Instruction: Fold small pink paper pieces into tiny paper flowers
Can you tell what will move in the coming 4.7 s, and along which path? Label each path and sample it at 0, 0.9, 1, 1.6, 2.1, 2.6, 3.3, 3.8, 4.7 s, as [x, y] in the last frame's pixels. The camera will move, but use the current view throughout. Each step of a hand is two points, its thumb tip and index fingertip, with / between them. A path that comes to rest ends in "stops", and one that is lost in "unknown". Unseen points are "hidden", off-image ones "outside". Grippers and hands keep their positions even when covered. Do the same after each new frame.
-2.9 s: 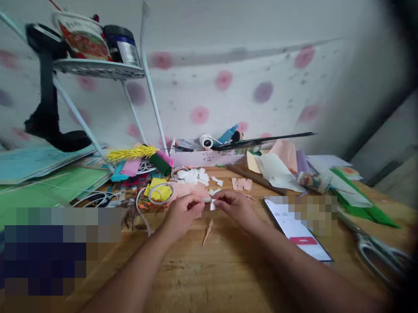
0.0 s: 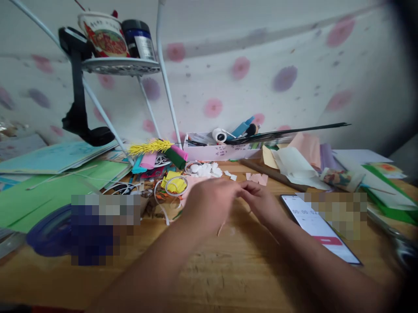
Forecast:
pink paper square: hidden [212, 196] [212, 194] [211, 196] [209, 187] [211, 190] [220, 195] [215, 195] [219, 199]
small white paper piece: hidden [231, 185] [233, 186] [233, 185] [232, 186] [235, 187] [234, 189] [236, 191] [228, 196]
left hand: [238, 200]/[243, 201] [206, 187]/[208, 188] [206, 186]/[208, 186] [198, 178]/[199, 178] [203, 179]/[202, 181] [206, 183]/[207, 177] [220, 192]/[219, 184] [215, 188]/[216, 188] [225, 196]/[227, 199]
right hand: [240, 187]/[236, 187] [240, 188]/[236, 187] [240, 188]/[235, 185] [240, 187]/[236, 187] [237, 189]/[233, 187] [238, 186]/[237, 191] [236, 190]/[232, 186] [238, 188]/[238, 195] [232, 196]/[230, 198]

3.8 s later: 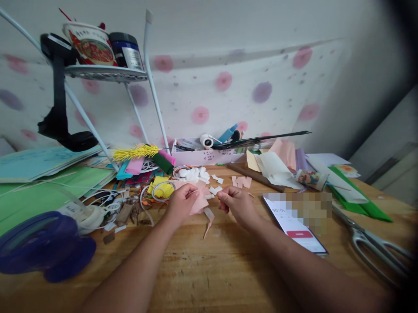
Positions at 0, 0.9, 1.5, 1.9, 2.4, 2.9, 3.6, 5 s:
pink paper square: [199, 201] [202, 204] [204, 208] [205, 211] [206, 212] [206, 213] [205, 214] [214, 213]
small white paper piece: [217, 195] [210, 200] [210, 201] [209, 201] [213, 199] stops
left hand: [199, 194]/[200, 194] [208, 200]/[210, 203] [209, 199]/[208, 204] [208, 199]/[207, 205] [211, 200]/[210, 207] [211, 200]/[209, 207] [210, 203]/[206, 208] [215, 201]/[217, 204]
right hand: [219, 192]/[220, 199] [213, 200]/[212, 202] [214, 201]/[216, 201] [213, 202]/[214, 198] [218, 193]/[218, 198] [219, 198]/[217, 196] [232, 183]/[232, 186] [215, 199]/[212, 199]

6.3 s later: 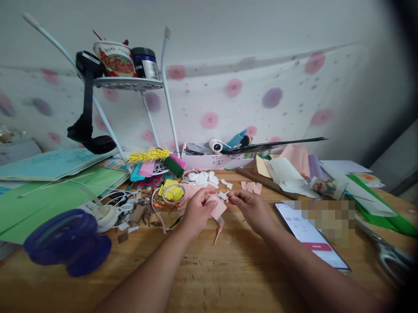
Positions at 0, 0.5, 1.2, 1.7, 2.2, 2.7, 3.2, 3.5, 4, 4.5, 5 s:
pink paper square: [217, 207] [219, 210] [217, 211] [220, 210] [222, 214] [222, 214] [224, 216] [221, 213] [221, 213] [221, 212] [222, 207]
left hand: [218, 201]/[217, 194] [221, 202]/[218, 197] [219, 202]/[217, 206] [219, 201]/[221, 205] [221, 204]/[225, 208] [221, 203]/[227, 207] [222, 205]/[223, 211] [220, 204]/[222, 209] [222, 206]/[222, 212] [224, 207]/[222, 214] [225, 206]/[225, 210]
right hand: [232, 197]/[230, 200] [234, 193]/[237, 206] [233, 195]/[233, 205] [228, 202]/[224, 200] [225, 205]/[226, 205] [226, 204]/[223, 198] [226, 205]/[226, 206] stops

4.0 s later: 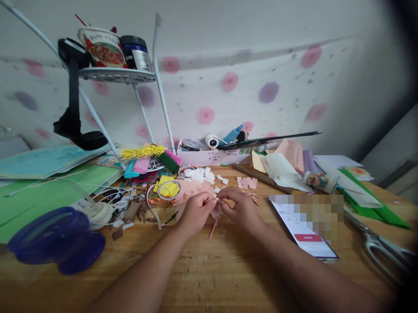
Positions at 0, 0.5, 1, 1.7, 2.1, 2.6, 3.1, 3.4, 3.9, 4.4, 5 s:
pink paper square: [216, 208] [216, 207] [217, 202] [215, 200] [215, 201] [218, 200] [216, 200] stops
left hand: [217, 201]/[217, 208] [219, 202]/[217, 209] [219, 201]/[220, 206] [218, 201]/[217, 200] [219, 201]/[215, 199] [218, 202]/[214, 200] [217, 202]/[214, 198] [217, 201]/[216, 200] [216, 201]/[216, 203] [216, 202]/[214, 205] [214, 203]/[215, 209]

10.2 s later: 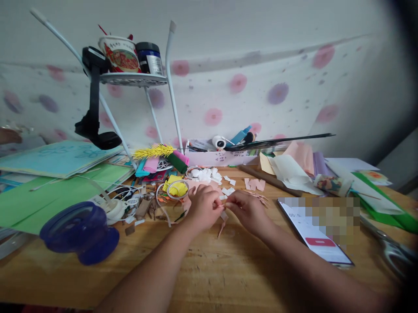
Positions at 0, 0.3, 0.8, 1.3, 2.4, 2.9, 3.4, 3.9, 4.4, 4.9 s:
left hand: [222, 208]/[220, 208] [226, 206]/[223, 209] [225, 208]/[223, 210] [228, 209]/[228, 212] [226, 204]/[228, 209] [225, 202]/[223, 210] [225, 200]/[224, 211] [225, 203]/[225, 210] [227, 206]/[226, 208] [226, 206]/[225, 205]

